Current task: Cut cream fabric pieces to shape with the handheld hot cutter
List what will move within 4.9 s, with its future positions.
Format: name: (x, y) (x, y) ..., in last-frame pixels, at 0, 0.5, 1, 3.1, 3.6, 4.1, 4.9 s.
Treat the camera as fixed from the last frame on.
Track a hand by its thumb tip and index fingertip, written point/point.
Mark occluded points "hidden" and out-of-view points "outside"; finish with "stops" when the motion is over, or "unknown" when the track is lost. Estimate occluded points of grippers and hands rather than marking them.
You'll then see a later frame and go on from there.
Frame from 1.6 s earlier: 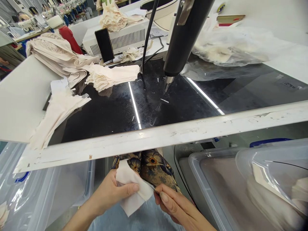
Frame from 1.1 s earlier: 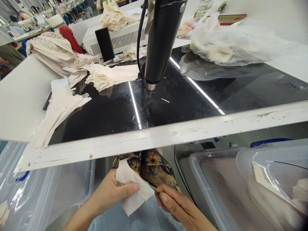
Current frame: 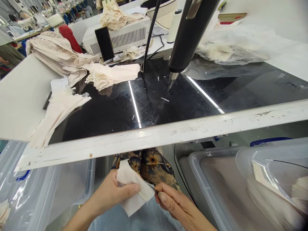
teal thread snips: (155, 188) (153, 186) (152, 186) (194, 83) stops
cream fabric piece: (135, 189) (134, 189) (135, 190) hidden (93, 139) (95, 133) (113, 82)
right hand: (157, 190)/(161, 208) (154, 188)/(158, 206) (154, 189)/(155, 206) (146, 164)/(138, 144) (101, 149)/(111, 143) (70, 133)/(99, 135) (116, 82)/(127, 88)

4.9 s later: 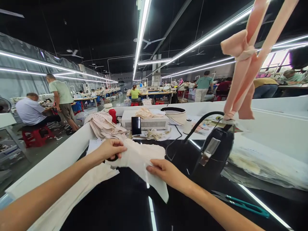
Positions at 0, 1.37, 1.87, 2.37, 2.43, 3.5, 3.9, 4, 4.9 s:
black handheld hot cutter: (213, 157) (213, 157) (213, 157) (213, 157) (213, 157) (213, 157) (208, 154) (204, 153) (147, 150)
cream fabric piece: hidden (83, 182) (80, 184) (116, 222) (118, 220) (141, 218) (146, 225) (147, 225) (123, 227)
left hand: (131, 148)/(124, 150) (91, 167)/(89, 164) (91, 165)/(87, 164) (130, 197)/(129, 183) (133, 198)/(131, 184) (152, 215)/(155, 211) (159, 211)/(159, 217) (161, 208)/(159, 213) (157, 219)/outside
right hand: (145, 164)/(154, 173) (145, 199)/(135, 206) unknown

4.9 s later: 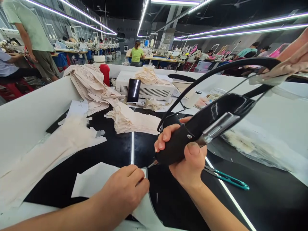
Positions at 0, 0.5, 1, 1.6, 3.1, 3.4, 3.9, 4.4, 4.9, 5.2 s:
cream fabric piece: (108, 181) (107, 180) (106, 181) (105, 182) (103, 184) (103, 184) (101, 184) (108, 187) (117, 200) (119, 198)
left hand: (142, 179)/(141, 190) (140, 180)/(139, 193) (137, 181)/(141, 187) (136, 188)/(144, 182) (136, 186)/(144, 181) (137, 186)/(144, 181) (133, 180)/(141, 180) (158, 210)/(156, 192) outside (146, 220)/(151, 207)
right hand: (190, 140)/(182, 123) (197, 143)/(182, 124) (189, 148)/(179, 126) (188, 147)/(178, 126) (176, 145)/(175, 128) (175, 145)/(174, 127) (179, 145)/(178, 127) (218, 155)/(211, 134) (227, 179)/(213, 146) (225, 208)/(207, 160)

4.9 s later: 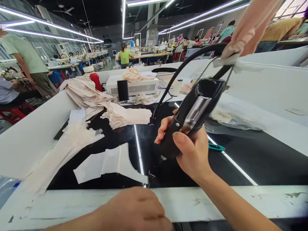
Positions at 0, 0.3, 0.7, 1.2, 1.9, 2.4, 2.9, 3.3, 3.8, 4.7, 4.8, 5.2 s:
black handheld hot cutter: (192, 118) (187, 125) (192, 124) (192, 130) (184, 130) (183, 129) (188, 134) (195, 131) (196, 130) (172, 122) (175, 122) (184, 124)
cream fabric piece: (110, 164) (110, 161) (112, 163) (115, 162) (109, 162) (107, 161) (108, 161) (108, 159) (106, 160) (103, 159) stops
left hand: (166, 225)/(167, 222) (143, 187)/(147, 179) (167, 207)/(166, 191) (143, 190)/(146, 187) (140, 188)/(143, 179) (140, 187)/(144, 179) (140, 188)/(144, 178) (130, 179)/(135, 172) (136, 185)/(139, 174) stops
right hand: (173, 132)/(174, 117) (167, 146)/(168, 127) (173, 142)/(173, 125) (175, 153)/(169, 134) (164, 152)/(164, 133) (162, 148)/(164, 132) (162, 154)/(164, 136) (170, 151)/(172, 136) (173, 149)/(173, 127) (152, 134)/(158, 122) (155, 133)/(161, 121) (160, 137)/(167, 122)

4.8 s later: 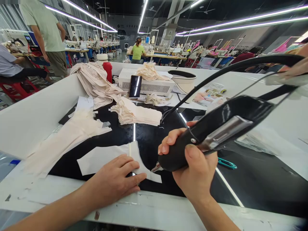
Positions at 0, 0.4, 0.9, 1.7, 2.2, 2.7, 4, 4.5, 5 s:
black handheld hot cutter: (214, 133) (226, 138) (225, 138) (225, 141) (240, 144) (227, 140) (208, 132) (192, 131) (193, 130)
cream fabric piece: (115, 156) (114, 156) (114, 155) (114, 155) (113, 155) (115, 153) (126, 175) (124, 178) (123, 179)
left hand: (140, 187)/(144, 175) (139, 185)/(144, 175) (139, 185)/(144, 175) (138, 186)/(144, 174) (139, 185)/(143, 175) (130, 173)/(137, 168) (139, 176)/(153, 165) (137, 177)/(147, 162) (137, 177)/(148, 161)
right hand: (187, 140)/(189, 127) (192, 146)/(196, 129) (190, 145)/(195, 130) (191, 154)/(191, 133) (203, 155)/(203, 134) (197, 147)/(198, 130) (184, 135)/(192, 132) (170, 135)/(180, 129) (170, 136)/(180, 131)

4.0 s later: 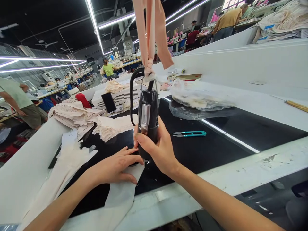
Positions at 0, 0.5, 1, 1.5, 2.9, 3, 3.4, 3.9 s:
black handheld hot cutter: (148, 122) (140, 126) (140, 126) (133, 129) (140, 130) (138, 130) (137, 136) (142, 131)
cream fabric piece: (123, 189) (123, 193) (123, 195) (123, 196) (123, 197) (123, 197) (123, 197) (132, 181)
left hand: (136, 183)/(144, 167) (135, 185)/(139, 166) (135, 185)/(140, 165) (133, 184)/(143, 161) (134, 186)/(141, 166) (134, 186)/(142, 164) (135, 187)/(142, 160) (131, 180)/(129, 180)
right hand: (133, 133)/(141, 127) (124, 137)/(133, 129) (125, 139)/(133, 130) (119, 143)/(127, 134) (124, 143)/(131, 137) (124, 144)/(131, 137) (122, 150)/(127, 141) (124, 145)/(132, 136)

